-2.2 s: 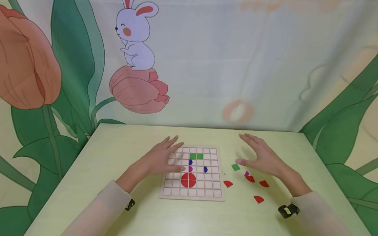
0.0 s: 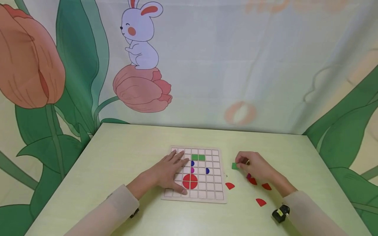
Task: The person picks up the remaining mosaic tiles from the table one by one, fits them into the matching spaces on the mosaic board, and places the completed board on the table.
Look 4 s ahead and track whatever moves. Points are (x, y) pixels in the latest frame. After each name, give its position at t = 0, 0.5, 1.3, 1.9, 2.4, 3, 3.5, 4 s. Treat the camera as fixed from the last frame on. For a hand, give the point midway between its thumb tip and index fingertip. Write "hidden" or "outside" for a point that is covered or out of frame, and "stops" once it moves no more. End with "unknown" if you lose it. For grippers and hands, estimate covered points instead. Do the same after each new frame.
green square tile: (235, 166) (213, 156) (208, 158) stops
right hand: (232, 161) (214, 152) (209, 152) (208, 153) (210, 152) (235, 161) (244, 168) (245, 170)

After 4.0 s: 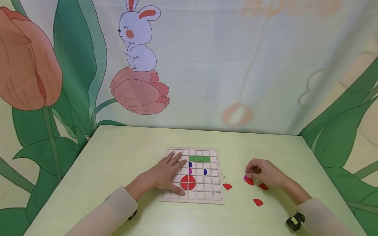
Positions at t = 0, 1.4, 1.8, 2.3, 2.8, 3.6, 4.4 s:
magenta semicircle tile: (246, 177) (242, 176) (242, 176) (243, 177) (242, 177) (243, 177) (222, 166)
right hand: (242, 170) (239, 172) (238, 173) (238, 173) (239, 173) (239, 173) (218, 163)

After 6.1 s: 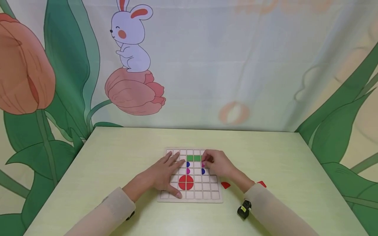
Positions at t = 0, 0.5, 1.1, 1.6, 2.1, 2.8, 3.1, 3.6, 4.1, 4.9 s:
red quarter-circle tile: (225, 185) (225, 185) (225, 185) (225, 185) (225, 185) (226, 185) (226, 184) (226, 180) (208, 173) (198, 180)
right hand: (201, 159) (200, 160) (201, 161) (203, 158) (219, 168) (221, 181) (222, 180) (221, 176) (206, 168) (197, 174)

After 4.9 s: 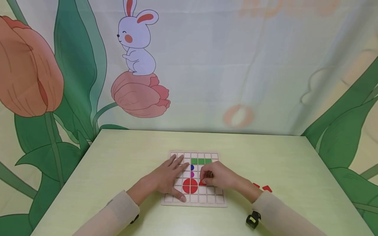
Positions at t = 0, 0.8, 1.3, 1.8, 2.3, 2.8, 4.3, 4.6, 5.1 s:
right hand: (201, 177) (200, 177) (226, 168) (247, 176) (248, 181) (249, 181) (251, 182) (252, 182) (246, 181)

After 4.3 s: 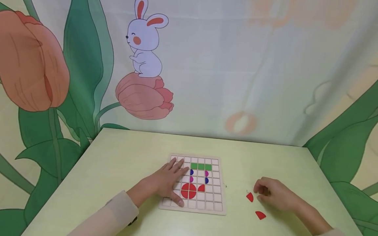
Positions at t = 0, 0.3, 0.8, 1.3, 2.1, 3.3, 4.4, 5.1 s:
red quarter-circle tile: (250, 197) (250, 197) (250, 197) (250, 196) (246, 189) (213, 178) (209, 188) (209, 188)
right hand: (251, 189) (251, 189) (245, 188) (244, 192) (241, 185) (211, 175) (206, 181) (208, 182)

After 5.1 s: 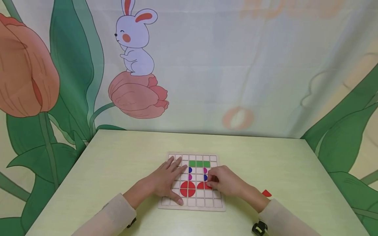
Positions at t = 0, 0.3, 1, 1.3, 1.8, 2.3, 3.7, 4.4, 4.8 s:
red quarter-circle tile: (266, 193) (266, 193) (266, 193) (266, 193) (265, 193) (265, 192) (255, 178) (250, 174) (232, 173)
right hand: (206, 179) (207, 180) (243, 173) (257, 181) (259, 188) (258, 188) (250, 175) (244, 169) (228, 168)

